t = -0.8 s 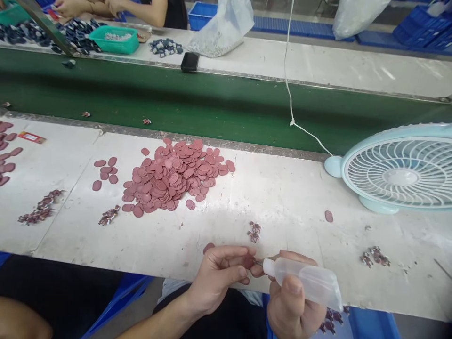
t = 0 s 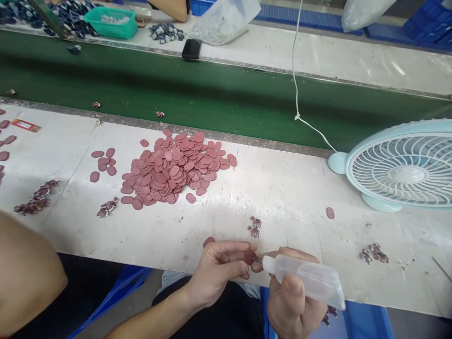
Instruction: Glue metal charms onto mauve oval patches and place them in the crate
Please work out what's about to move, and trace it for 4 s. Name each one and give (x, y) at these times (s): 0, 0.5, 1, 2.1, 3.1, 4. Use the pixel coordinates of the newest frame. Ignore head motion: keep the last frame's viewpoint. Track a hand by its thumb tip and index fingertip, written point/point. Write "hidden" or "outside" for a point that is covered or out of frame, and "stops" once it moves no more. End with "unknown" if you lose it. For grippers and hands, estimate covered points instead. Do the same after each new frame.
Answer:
clear plastic glue bottle: hidden (312, 286) (316, 233) stops
mauve oval patch: (249, 256) (247, 258) (242, 253) (186, 225) (238, 249) (241, 251)
small metal charm: (160, 114) (160, 114) (160, 114) hidden (245, 245) (249, 247)
left hand: (251, 267)/(248, 248) (248, 267)/(245, 248) (242, 261)/(237, 246) (180, 224)/(185, 220) (236, 259)/(232, 252) (238, 258)/(236, 263)

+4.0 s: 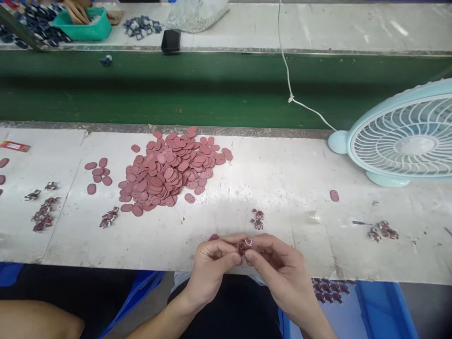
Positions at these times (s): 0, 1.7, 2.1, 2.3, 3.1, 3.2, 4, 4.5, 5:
clear plastic glue bottle: (314, 218) (314, 218) (314, 218) (314, 218) (314, 218) (314, 218) (314, 244) (314, 278) (317, 284)
mauve oval patch: (244, 247) (368, 302) hidden hidden hidden hidden hidden hidden hidden
small metal charm: (246, 245) (373, 304) hidden hidden hidden hidden hidden hidden hidden
left hand: (241, 254)/(240, 259) (215, 234)/(210, 232) (213, 237)/(206, 225) (215, 237)/(207, 231) (243, 253)/(250, 242) (240, 252)/(249, 243) (251, 258)/(256, 245) stops
right hand: (249, 253)/(245, 244) (370, 298)/(372, 298) (357, 289)/(361, 290) (364, 287)/(368, 288) (348, 218)/(327, 211) (344, 219)/(326, 216) unknown

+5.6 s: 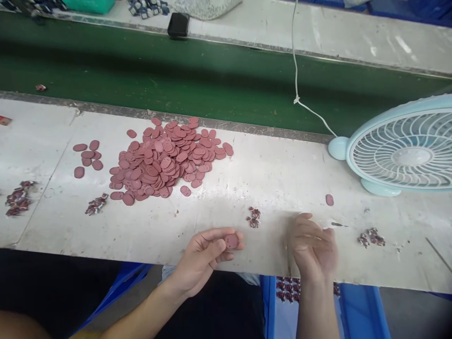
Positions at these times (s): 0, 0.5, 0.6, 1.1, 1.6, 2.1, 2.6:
mauve oval patch: (231, 242) (221, 236) (222, 236) (225, 242) (236, 253) (239, 250) (242, 248)
small metal charm: (253, 222) (250, 226) (249, 227) (249, 244) (243, 252) (244, 249) (247, 248)
left hand: (227, 239)/(234, 231) (217, 235)/(225, 226) (218, 235)/(225, 227) (224, 244)/(229, 232) (233, 259)/(234, 242) (236, 253)/(235, 258) (239, 253)/(239, 257)
right hand: (328, 222)/(317, 214) (255, 230)/(248, 222) (256, 232)/(249, 225) (251, 245)/(247, 240) (242, 256)/(239, 243) (246, 252)/(241, 245) (249, 254)/(245, 242)

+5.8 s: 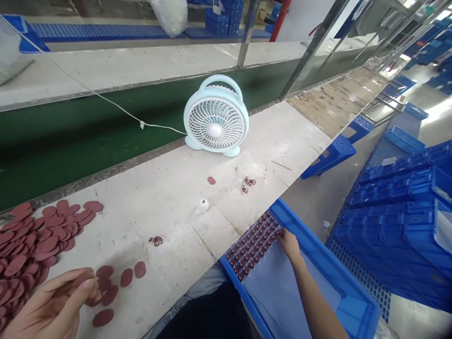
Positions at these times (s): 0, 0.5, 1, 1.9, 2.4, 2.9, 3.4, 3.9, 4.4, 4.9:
clear plastic glue bottle: (202, 207) (202, 207) (202, 207) (191, 252) (192, 252) (195, 252) (191, 256) (198, 255) (202, 198) (202, 198)
mauve oval patch: hidden (104, 292) (114, 296) (108, 301) (105, 303) (100, 308) (104, 308) (102, 308) (91, 311) (69, 318)

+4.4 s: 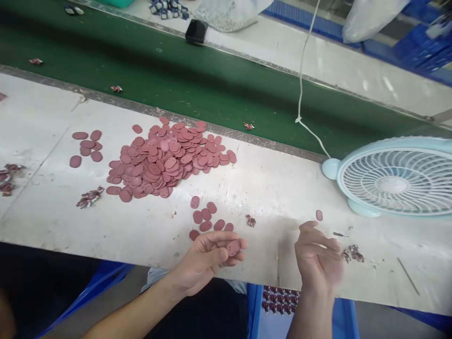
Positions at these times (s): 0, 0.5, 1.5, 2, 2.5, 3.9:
mauve oval patch: (233, 248) (215, 234) (232, 251) (236, 254) (239, 255) outside
small metal charm: (249, 126) (249, 126) (239, 254) (240, 254) (244, 252) outside
small metal charm: (117, 89) (117, 89) (117, 89) (117, 89) (117, 89) (235, 137)
left hand: (229, 250)/(237, 236) (211, 234)/(218, 224) (228, 254)/(230, 244) (232, 259)/(231, 262) (234, 259)/(235, 261) (235, 142)/(230, 138)
right hand: (364, 233)/(364, 221) (268, 154)/(260, 156) (240, 257)/(235, 251) (241, 259)/(238, 257) (244, 259)/(242, 255) outside

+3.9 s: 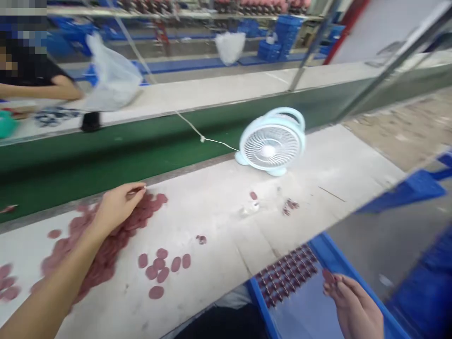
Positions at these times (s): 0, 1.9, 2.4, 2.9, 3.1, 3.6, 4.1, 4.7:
small metal charm: (145, 187) (203, 224) stops
small metal charm: (8, 208) (8, 208) (38, 201) (153, 223) (199, 231) (209, 234) (219, 237) (219, 237)
left hand: (146, 192)/(146, 189) (155, 292)/(164, 277) (53, 193)/(48, 188) (138, 193)/(140, 186) (194, 235)/(201, 225) outside outside (263, 297)/(255, 288)

